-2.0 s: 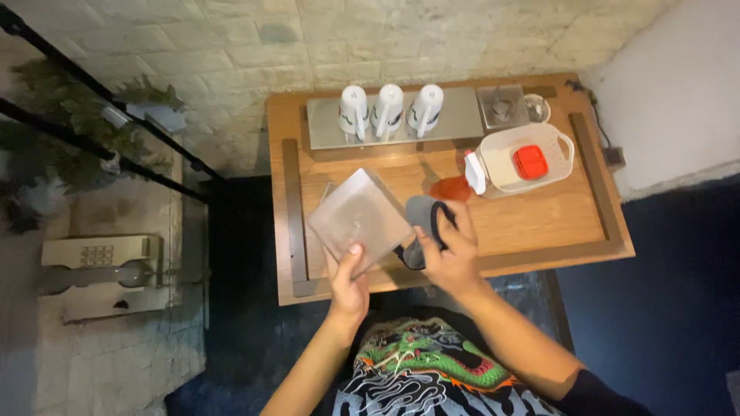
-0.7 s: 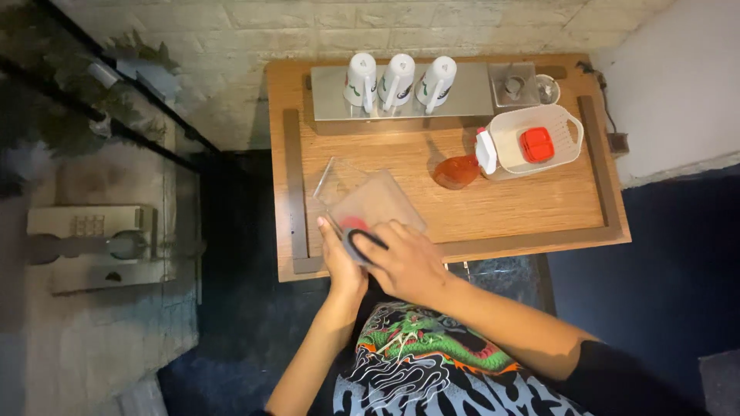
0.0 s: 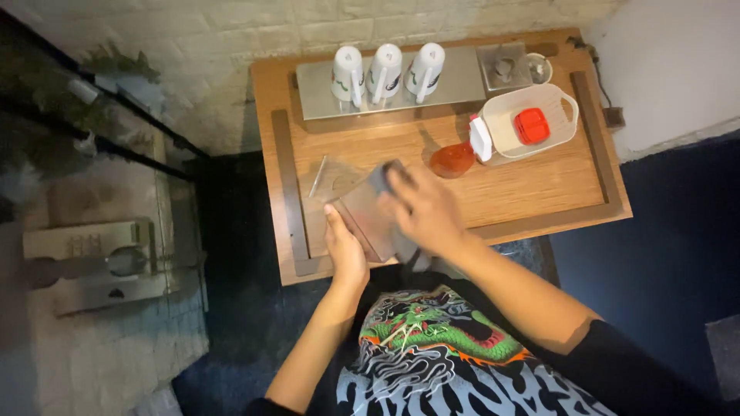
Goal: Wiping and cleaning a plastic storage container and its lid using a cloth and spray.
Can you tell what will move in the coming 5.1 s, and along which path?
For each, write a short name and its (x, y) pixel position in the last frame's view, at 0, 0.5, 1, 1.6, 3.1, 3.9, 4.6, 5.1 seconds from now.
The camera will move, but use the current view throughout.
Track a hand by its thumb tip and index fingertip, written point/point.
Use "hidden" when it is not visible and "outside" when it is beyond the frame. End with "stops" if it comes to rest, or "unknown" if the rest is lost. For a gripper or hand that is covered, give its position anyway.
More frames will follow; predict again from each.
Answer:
clear square plastic container: (370, 215) (389, 203) (427, 216) (503, 238) (553, 270) (505, 236) (540, 216) (549, 223)
dark gray cloth: (393, 191) (463, 205) (507, 212) (574, 248) (567, 277) (512, 228) (494, 218) (568, 242)
left hand: (325, 210)/(352, 211) (342, 198)/(371, 192) (395, 197)/(423, 202) (460, 214)/(481, 220) (541, 280)/(534, 251) (504, 253)/(468, 205) (538, 243)/(510, 178) (551, 241)/(512, 184)
right hand: (386, 201)/(392, 175) (460, 208)/(467, 185) (501, 227)/(508, 201) (602, 220)/(556, 215) (585, 289)/(553, 285) (509, 232)/(514, 204) (503, 232)/(491, 214) (575, 227)/(541, 223)

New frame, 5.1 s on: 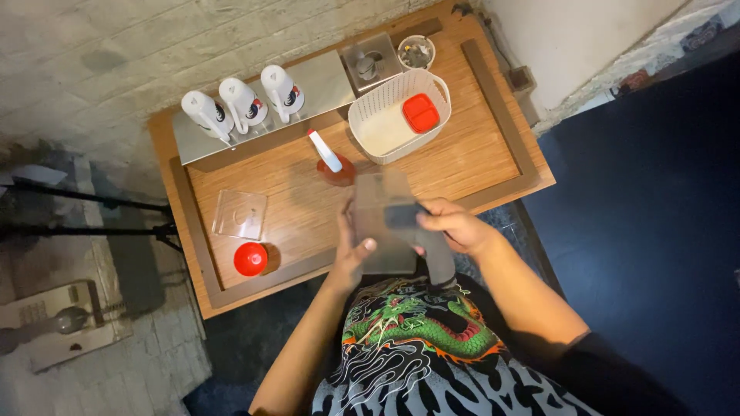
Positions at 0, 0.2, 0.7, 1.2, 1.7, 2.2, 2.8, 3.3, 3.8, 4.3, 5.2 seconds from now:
clear square plastic container: (385, 222) (406, 234) (387, 251) (380, 254) (359, 235) (244, 237) (216, 224) (264, 231) (254, 230) (216, 217) (233, 205)
dark gray cloth: (423, 235) (422, 245) (463, 194) (431, 242) (417, 229) (313, 221) (281, 196) (240, 181) (258, 182) (248, 212) (262, 197)
left hand: (374, 242)/(353, 189) (399, 256)/(377, 206) (348, 275)/(381, 244) (339, 281)/(369, 238) (317, 264)/(349, 234) (199, 274)/(237, 221) (171, 247)/(221, 202) (212, 227)/(277, 215) (221, 252)/(254, 222) (199, 236)/(199, 211) (198, 217)/(248, 201)
right hand: (422, 219)/(399, 219) (409, 234)/(394, 223) (465, 174)/(448, 162) (428, 235)/(416, 217) (414, 226)/(404, 208) (304, 230)/(307, 207) (271, 204)/(280, 184) (260, 191)/(237, 174) (249, 187)/(254, 161) (243, 225)/(248, 207) (262, 217)/(261, 193)

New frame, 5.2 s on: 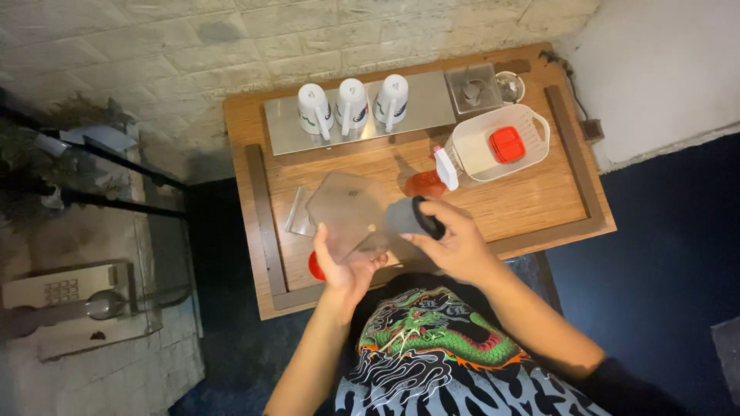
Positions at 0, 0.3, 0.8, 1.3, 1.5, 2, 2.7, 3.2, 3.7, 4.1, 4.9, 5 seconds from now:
clear square plastic container: (350, 216) (362, 216) (416, 239) (445, 294) (447, 310) (492, 317) (522, 301) (510, 322) (439, 312) (396, 284) (349, 221) (358, 227)
dark gray cloth: (413, 217) (402, 223) (463, 256) (496, 290) (528, 278) (568, 320) (584, 318) (561, 293) (486, 285) (423, 233) (420, 216) (433, 192)
left hand: (316, 224)/(362, 213) (323, 223)/(375, 216) (375, 249)/(427, 235) (411, 319)/(458, 282) (411, 346)/(445, 293) (463, 347)/(497, 301) (495, 325)/(521, 291) (495, 361)/(479, 298) (435, 359)/(419, 303) (385, 327)/(378, 265) (324, 260)/(353, 220) (326, 257)/(355, 220)
right hand: (408, 237)/(413, 214) (405, 242)/(410, 225) (471, 267)/(479, 261) (505, 303)/(509, 292) (529, 283)/(513, 247) (568, 339)/(566, 325) (581, 331)/(585, 323) (559, 287)/(552, 269) (478, 283)/(481, 272) (411, 228)/(421, 215) (411, 212)/(421, 197) (427, 203)/(444, 191)

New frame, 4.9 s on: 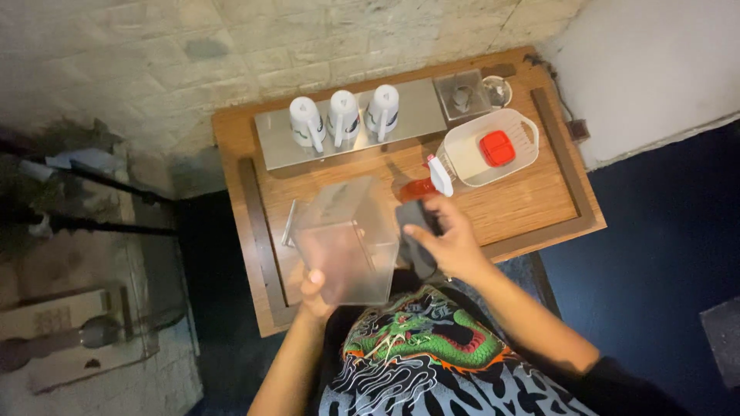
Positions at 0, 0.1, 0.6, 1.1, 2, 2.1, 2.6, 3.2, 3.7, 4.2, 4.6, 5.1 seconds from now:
clear square plastic container: (346, 240) (355, 247) (367, 266) (363, 260) (335, 249) (334, 248) (354, 257) (388, 233) (475, 231) (479, 265) (474, 275) (502, 284)
dark gray cloth: (417, 233) (431, 211) (410, 216) (406, 205) (386, 247) (383, 247) (396, 256) (454, 251) (547, 250) (550, 249) (544, 277) (546, 256)
left hand: (323, 283)/(349, 239) (325, 280)/(351, 239) (331, 292)/(361, 248) (336, 290)/(332, 234) (336, 286)/(288, 241) (337, 286)/(288, 246) (350, 288)/(311, 249) (353, 251)/(393, 229) (446, 245)/(492, 230) (452, 294)/(484, 258) (456, 310)/(477, 269) (498, 331)/(474, 262)
right hand: (408, 229)/(418, 214) (426, 223)/(442, 210) (414, 220)/(417, 208) (404, 213)/(414, 200) (376, 235)/(374, 218) (373, 239)/(377, 223) (383, 242)/(399, 231) (446, 267)/(464, 250) (544, 271)/(560, 250) (552, 283)/(556, 265) (546, 289)/(559, 276) (542, 247)/(537, 234)

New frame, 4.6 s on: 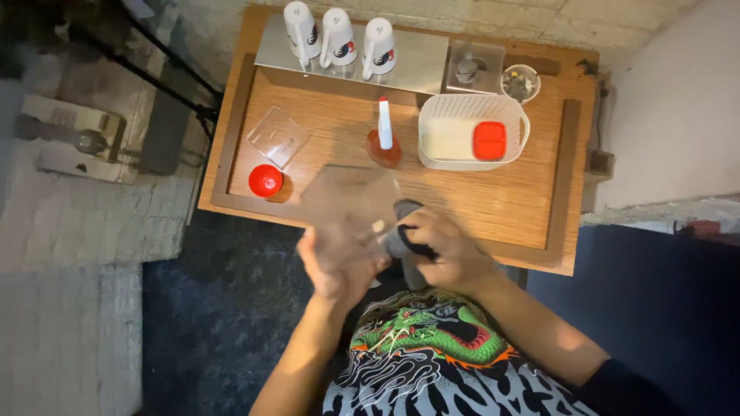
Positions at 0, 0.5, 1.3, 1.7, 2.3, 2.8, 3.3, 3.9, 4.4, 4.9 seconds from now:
clear square plastic container: (350, 214) (357, 230) (384, 235) (362, 227) (321, 224) (276, 175) (318, 163) (331, 160) (358, 223) (368, 204)
dark gray cloth: (406, 239) (440, 234) (471, 242) (444, 242) (350, 200) (326, 166) (336, 142) (346, 156) (367, 204) (386, 202)
left hand: (310, 230)/(362, 215) (321, 254)/(356, 202) (353, 248)/(389, 204) (337, 245)/(368, 202) (286, 241)/(315, 204) (201, 175)/(258, 139) (265, 136)/(286, 120) (282, 122)/(295, 119) (325, 195)/(321, 188) (344, 179)/(343, 175)
right hand: (410, 257)/(411, 239) (436, 223)/(442, 212) (480, 215)/(472, 211) (445, 229)/(430, 209) (364, 225)/(340, 201) (332, 179)/(331, 150) (325, 160)/(355, 132) (341, 160)/(358, 151) (362, 193)/(377, 193) (371, 204)/(390, 200)

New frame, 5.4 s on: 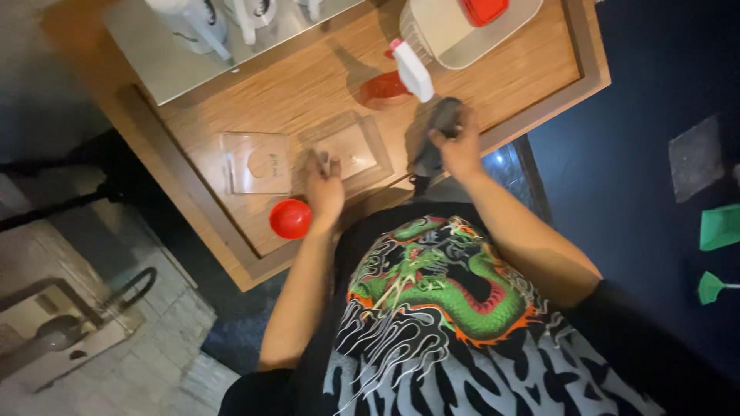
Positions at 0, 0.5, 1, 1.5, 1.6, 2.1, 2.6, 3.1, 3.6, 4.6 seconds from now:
clear square plastic container: (346, 154) (346, 161) (346, 161) (334, 150) (321, 145) (314, 138) (306, 151) (295, 89) stops
dark gray cloth: (436, 136) (434, 146) (454, 132) (431, 113) (424, 108) (390, 175) (351, 185) (340, 156) (341, 176) (348, 165)
red spray bottle with white trigger: (394, 83) (426, 86) (582, 119) (556, 146) (552, 147) (506, 163) (466, 188) (446, 193) (430, 190) (483, 146)
left hand: (332, 159)/(313, 148) (399, 182)/(391, 173) (469, 143)/(438, 124) (423, 135)/(409, 113) (416, 125)/(404, 105) (387, 187)/(374, 175) (349, 199)/(329, 183) (338, 166)/(316, 144) (349, 187)/(339, 186) (355, 178)/(343, 177)
right hand: (432, 133)/(454, 107) (414, 101)/(411, 66) (543, 138)/(545, 104) (524, 155)/(517, 139) (525, 158)/(517, 145) (483, 179)/(467, 161) (451, 204)/(436, 187) (434, 208)/(426, 182) (420, 194)/(412, 169) (473, 143)/(487, 111)

